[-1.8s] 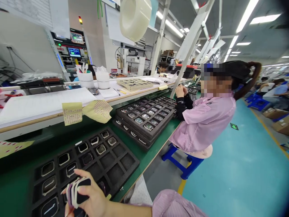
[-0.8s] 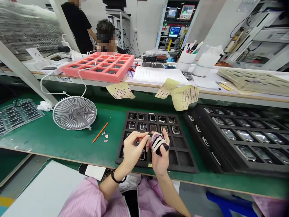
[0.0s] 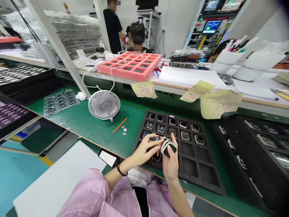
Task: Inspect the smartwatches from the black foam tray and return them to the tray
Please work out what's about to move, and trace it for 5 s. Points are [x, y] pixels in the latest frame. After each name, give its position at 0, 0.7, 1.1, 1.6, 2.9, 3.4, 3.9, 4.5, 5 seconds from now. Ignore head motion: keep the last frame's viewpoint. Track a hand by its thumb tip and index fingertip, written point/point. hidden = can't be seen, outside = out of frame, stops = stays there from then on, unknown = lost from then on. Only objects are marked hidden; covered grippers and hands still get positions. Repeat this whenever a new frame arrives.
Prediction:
stack of smartwatches: [168, 148] [169, 146] [171, 148] [171, 148] [163, 146] [166, 147] [166, 148] [175, 146] [168, 149]
left hand: [156, 146]/[160, 139] [130, 135]/[130, 136] [166, 143]/[165, 142] [163, 144]/[168, 136] [138, 133]/[138, 133] [162, 144]/[162, 143] [164, 146]/[166, 144] [168, 155]/[176, 139] [163, 150]/[171, 142]
right hand: [169, 145]/[174, 135] [173, 144]/[172, 130] [172, 146]/[176, 133] [170, 146]/[179, 135] [163, 143]/[168, 131] [166, 145]/[171, 133] [166, 146]/[172, 134] [174, 142]/[184, 132] [162, 150]/[174, 134]

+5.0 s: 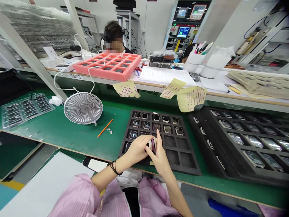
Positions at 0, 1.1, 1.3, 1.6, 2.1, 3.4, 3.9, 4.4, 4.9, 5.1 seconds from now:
stack of smartwatches: [152, 145] [152, 147] [153, 148] [153, 148] [162, 145] [159, 143] [159, 143] [160, 142] [180, 136] [182, 135]
left hand: [149, 147]/[155, 138] [155, 156]/[155, 142] [153, 156]/[154, 142] [155, 160]/[154, 142] [146, 137]/[145, 137] [144, 135]/[144, 132] [144, 135]/[145, 132] [146, 135]/[146, 129] [161, 135]/[165, 130] [161, 135]/[166, 130]
right hand: [146, 147]/[157, 130] [153, 149]/[151, 142] [151, 149]/[150, 142] [151, 149]/[150, 143] [158, 145]/[158, 138] [154, 144]/[156, 137] [154, 144]/[156, 137] [155, 144]/[157, 137] [173, 138]/[175, 130] [175, 138]/[177, 130]

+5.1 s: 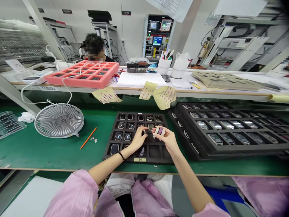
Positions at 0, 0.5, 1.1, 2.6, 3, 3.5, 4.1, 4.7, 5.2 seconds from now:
stack of smartwatches: [160, 131] [158, 134] [156, 137] hidden hidden hidden hidden hidden hidden
orange stick tool: [89, 138] [89, 138] [89, 138] [89, 138] [89, 138] [91, 136] [91, 135] [95, 134] [105, 135]
left hand: [145, 135]/[148, 129] [152, 141]/[154, 125] [156, 143]/[157, 132] [144, 139]/[148, 136] [136, 133]/[137, 128] [89, 140]/[88, 137] [90, 136]/[89, 135] [93, 137]/[95, 136] [101, 139]/[105, 137]
right hand: [154, 135]/[156, 127] [154, 136]/[154, 129] [165, 127]/[161, 128] [165, 138]/[161, 133] [170, 145]/[167, 141] [128, 164]/[127, 162] [131, 159]/[133, 166] [118, 123]/[121, 121] [117, 123]/[121, 122]

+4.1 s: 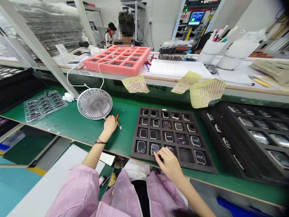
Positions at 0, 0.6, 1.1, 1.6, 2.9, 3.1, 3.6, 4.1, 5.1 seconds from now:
orange stick tool: [116, 120] [120, 120] [130, 123] [135, 124] [142, 124] [143, 122] [143, 123] [142, 125] [120, 123]
silver smartwatch: [145, 112] [145, 112] [146, 112] [146, 113] [147, 118] [147, 118] [148, 119] [146, 122] [143, 113]
left hand: [115, 121]/[115, 120] [118, 123]/[120, 122] [128, 126]/[130, 125] [134, 125]/[137, 131] [140, 125]/[144, 132] [141, 125]/[144, 131] [141, 125]/[144, 132] [140, 126]/[143, 133] [122, 124]/[121, 127]
right hand: [157, 152]/[158, 159] [142, 113]/[145, 111] [141, 113]/[145, 113] [143, 109]/[143, 109] [143, 110]/[143, 114] [144, 109]/[144, 114] [143, 111]/[144, 115] [141, 114]/[148, 123] [142, 111]/[142, 111]

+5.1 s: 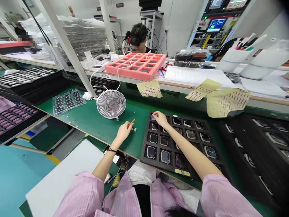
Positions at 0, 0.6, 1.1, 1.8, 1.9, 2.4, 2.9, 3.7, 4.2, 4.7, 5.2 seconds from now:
small stack of silver and purple smartwatches: hidden [152, 151] [153, 152] [166, 152] [168, 154] [175, 151] [174, 155] [181, 157] [167, 155] [170, 155] [184, 162]
left hand: [133, 124]/[132, 127] [150, 155]/[152, 148] [149, 155]/[153, 150] [162, 156]/[165, 148] [165, 159]/[168, 151] [176, 159]/[177, 146] [172, 156]/[176, 146] [180, 153]/[182, 149] [167, 161]/[174, 152] [169, 157]/[174, 153] [178, 160]/[188, 160]
right hand: [153, 114]/[153, 114] [181, 141]/[179, 132] [202, 160]/[197, 154] [203, 161]/[198, 157] [203, 162]/[198, 157] [183, 162]/[181, 153] [180, 161]/[180, 156] [182, 162]/[186, 152] [215, 172]/[213, 161] [235, 186]/[258, 186] [217, 173]/[211, 162]

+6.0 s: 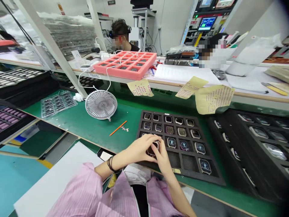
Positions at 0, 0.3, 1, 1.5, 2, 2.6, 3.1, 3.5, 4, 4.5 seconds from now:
small stack of silver and purple smartwatches: [154, 148] [156, 146] [157, 143] [158, 144] [157, 149] [159, 147] [159, 145] [156, 147] [152, 154] [144, 155]
left hand: [154, 153]/[159, 140] [127, 130]/[128, 129] [134, 131]/[132, 132] [153, 139]/[152, 141] [153, 149]/[150, 144] [129, 130]/[128, 128] [127, 129]/[126, 130] [148, 149]/[153, 151] [149, 157]/[150, 154] [135, 138]/[134, 134]
right hand: [154, 145]/[155, 136] [158, 140]/[154, 134] [159, 138]/[157, 132] [159, 144]/[162, 134] [162, 146]/[159, 133] [160, 142]/[161, 131] [162, 139]/[160, 129] [157, 139]/[152, 130] [151, 145]/[145, 141] [144, 147]/[143, 137]

